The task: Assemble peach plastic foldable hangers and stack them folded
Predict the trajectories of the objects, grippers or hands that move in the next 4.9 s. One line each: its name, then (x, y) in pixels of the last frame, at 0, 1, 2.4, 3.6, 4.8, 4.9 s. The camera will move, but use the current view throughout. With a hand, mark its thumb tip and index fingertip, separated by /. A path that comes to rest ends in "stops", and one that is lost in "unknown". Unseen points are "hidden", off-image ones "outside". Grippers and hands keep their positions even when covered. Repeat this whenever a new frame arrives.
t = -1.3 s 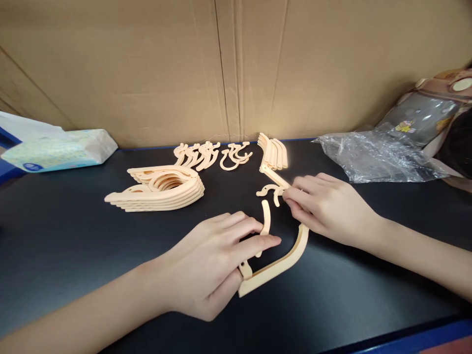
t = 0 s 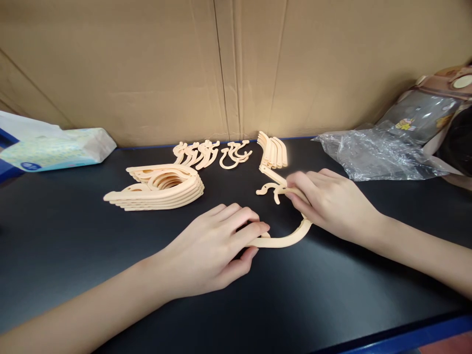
peach plastic foldable hanger: (280, 218) (277, 224) (239, 235) (237, 222) (245, 219) (246, 219)
small peach hanger end piece: (273, 187) (273, 187) (273, 187) (282, 196) (295, 210) (295, 214)
left hand: (253, 244)/(268, 233) (248, 219)/(244, 211) (237, 213)/(239, 218) (230, 210)/(241, 204) (251, 231)/(243, 239) (252, 232)/(244, 238)
right hand: (291, 190)/(294, 193) (285, 212)/(284, 217) (279, 231)/(271, 220) (286, 198)/(283, 197) (292, 210)/(288, 208) (289, 210)/(290, 216)

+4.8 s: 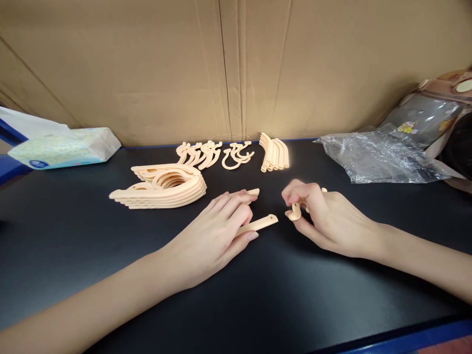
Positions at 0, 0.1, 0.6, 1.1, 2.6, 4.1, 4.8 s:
small peach hanger end piece: (296, 210) (296, 214) (316, 216) (301, 205) (295, 202) (286, 211) (289, 216)
right hand: (293, 210)/(289, 208) (290, 211)/(291, 216) (280, 230)/(294, 212) (306, 212)/(301, 206) (286, 203)/(282, 207) (280, 220)/(288, 231) (278, 226)/(289, 237)

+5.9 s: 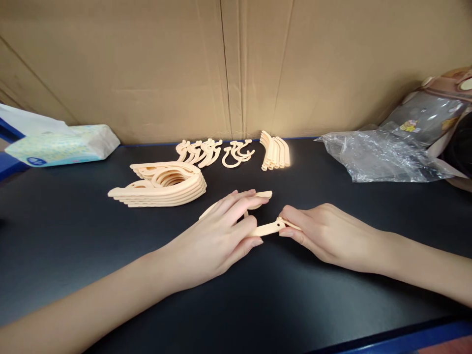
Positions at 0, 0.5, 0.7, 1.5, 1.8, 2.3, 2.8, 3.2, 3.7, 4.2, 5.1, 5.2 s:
peach plastic foldable hanger: (257, 221) (257, 222) (258, 222) (259, 225) (259, 225) (251, 231) (246, 228) (246, 230) (245, 228) (247, 224) (251, 224) (255, 225)
small peach hanger end piece: (292, 225) (291, 227) (290, 228) (292, 231) (292, 234) (302, 246) (264, 224) (263, 228) (255, 236) (265, 243) (270, 217) (271, 213)
left hand: (257, 238)/(250, 244) (257, 238)/(252, 245) (256, 239)/(252, 246) (258, 241)/(252, 247) (259, 241)/(251, 249) (249, 221)/(256, 221) (243, 213)/(249, 197) (245, 210)/(247, 198) (245, 216)/(247, 194) (249, 226)/(256, 204) (239, 209)/(255, 208) (237, 208)/(256, 210)
right hand: (281, 230)/(295, 237) (283, 230)/(295, 232) (284, 229)/(295, 231) (286, 233)/(297, 236) (285, 233)/(298, 237) (296, 247)/(297, 258) (292, 243)/(272, 250) (294, 254)/(280, 262) (286, 267)/(266, 252) (290, 256)/(265, 261) (288, 224)/(273, 225) (290, 215)/(275, 220)

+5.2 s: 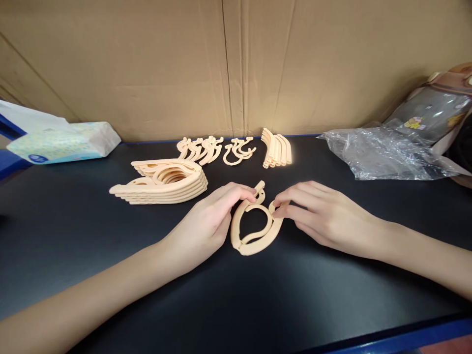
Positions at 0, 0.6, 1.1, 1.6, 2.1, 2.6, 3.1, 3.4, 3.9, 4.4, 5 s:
peach plastic foldable hanger: (256, 222) (278, 229) (271, 232) (270, 234) (272, 234) (264, 228) (161, 161) (156, 164) (158, 171) stops
small peach hanger end piece: (272, 209) (270, 200) (254, 213) (253, 216) (259, 218) (243, 212) (136, 155) (131, 159) (134, 163) (137, 164) (140, 166)
left hand: (239, 204)/(257, 207) (247, 230)/(265, 206) (264, 259)/(264, 202) (264, 264)/(267, 202) (278, 279)/(279, 205) (259, 255)/(269, 194) (156, 175)/(156, 121) (149, 178)/(152, 130) (147, 186)/(155, 138) (152, 183)/(157, 140) (143, 188)/(145, 142)
right hand: (292, 212)/(276, 217) (287, 213)/(280, 204) (281, 259)/(265, 226) (281, 254)/(263, 223) (288, 213)/(275, 197) (293, 188)/(281, 182) (285, 200)/(274, 192) (283, 203)/(273, 194) stops

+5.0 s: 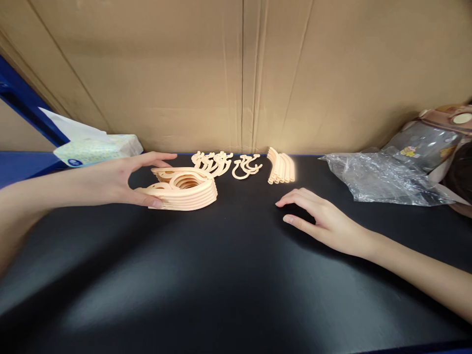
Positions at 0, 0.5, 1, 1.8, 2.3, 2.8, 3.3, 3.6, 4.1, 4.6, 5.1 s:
curved peach hanger arm: hidden hidden (287, 165) (290, 165) (298, 153) (271, 207) (276, 206) (276, 206) (276, 206) (275, 205) (271, 222)
curved peach hanger arm: hidden hidden (293, 165) (296, 166) (316, 168) (293, 277) (297, 268) (284, 247) (286, 225) (282, 217) (273, 228)
left hand: (168, 194)/(173, 156) (175, 194)/(178, 145) (245, 264)/(264, 232) (238, 252)/(257, 228) (242, 244)/(257, 221) (255, 232)/(259, 211) (272, 292)/(291, 297) (259, 247)/(264, 252) (251, 234)/(262, 237) (253, 232)/(272, 214) (248, 234)/(262, 224)
right hand: (286, 218)/(277, 209) (286, 219)/(278, 210) (288, 215)/(279, 206) (290, 159)/(294, 157) (301, 158)/(303, 149) (286, 219)/(284, 220) (301, 271)/(292, 266) (299, 249)/(300, 255) (294, 229)/(290, 233) (290, 220)/(281, 214) (280, 232)/(273, 225)

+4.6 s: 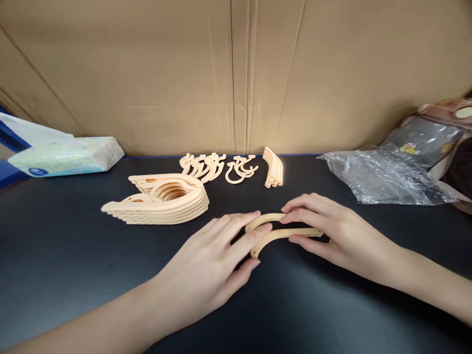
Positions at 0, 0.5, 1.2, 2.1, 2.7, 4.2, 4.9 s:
curved peach hanger arm: (275, 216) (272, 238) (269, 241) (267, 242) (266, 246) stops
curved peach hanger arm: (285, 233) (275, 247) (271, 251) (270, 252) (270, 256) stops
peach plastic hanger hook: (232, 176) (232, 176) (232, 176) (232, 176) (232, 176) (238, 227) (242, 225)
left hand: (252, 253)/(273, 229) (246, 255)/(262, 241) (236, 261)/(253, 249) (254, 267)/(253, 225) (253, 273)/(249, 229) (253, 267)/(248, 217) (211, 153)/(201, 155)
right hand: (294, 234)/(283, 227) (284, 251)/(275, 242) (285, 261)/(273, 244) (284, 268)/(272, 242) (244, 185)/(242, 183) (251, 235)/(244, 238) (287, 229)/(276, 229)

